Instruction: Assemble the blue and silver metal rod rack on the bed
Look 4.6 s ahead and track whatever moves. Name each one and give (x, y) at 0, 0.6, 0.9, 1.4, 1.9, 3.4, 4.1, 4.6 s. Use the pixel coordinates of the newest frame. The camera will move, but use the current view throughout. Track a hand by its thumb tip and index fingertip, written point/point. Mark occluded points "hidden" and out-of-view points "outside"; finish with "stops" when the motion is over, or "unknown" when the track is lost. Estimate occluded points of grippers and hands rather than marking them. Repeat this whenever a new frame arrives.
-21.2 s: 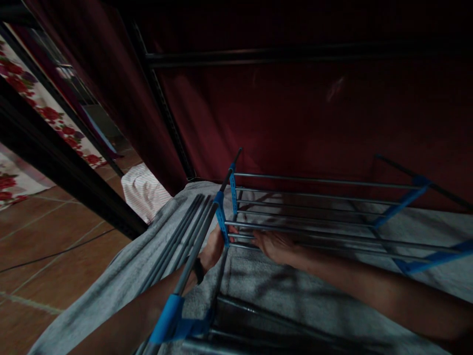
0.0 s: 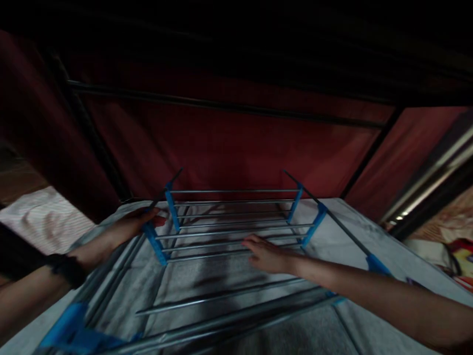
blue and silver rod rack: (236, 256) (237, 260) (237, 262) (233, 266) (230, 267) (236, 266) (236, 265) (237, 258)
silver metal rod: (225, 294) (225, 294) (225, 294) (236, 291) (250, 264) (253, 227) (249, 220) (242, 218)
right hand: (250, 258)/(239, 247) (245, 249)/(239, 250) (290, 254)/(286, 255) (248, 300)/(245, 297) (240, 268)/(245, 273) (245, 227)/(244, 226) (241, 221)/(241, 227) (237, 220)/(240, 223)

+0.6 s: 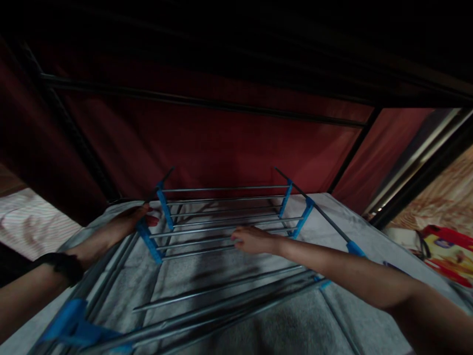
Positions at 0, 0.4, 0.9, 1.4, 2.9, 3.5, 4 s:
blue and silver rod rack: (229, 255) (229, 257) (226, 261) (222, 262) (229, 260) (228, 259) (230, 254)
silver metal rod: (222, 287) (222, 287) (230, 284) (241, 258) (244, 223) (240, 217) (233, 216)
right hand: (237, 245)/(231, 246) (278, 246)/(275, 248) (241, 291)/(238, 289) (232, 262)/(237, 267) (236, 224)/(235, 223) (232, 218)/(232, 224) (229, 218)/(232, 220)

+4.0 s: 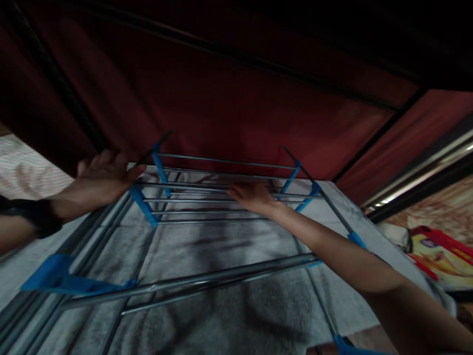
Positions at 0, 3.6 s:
left hand: (142, 165)/(137, 158) (125, 158)/(128, 166)
right hand: (228, 192)/(231, 194) (307, 184)/(304, 188)

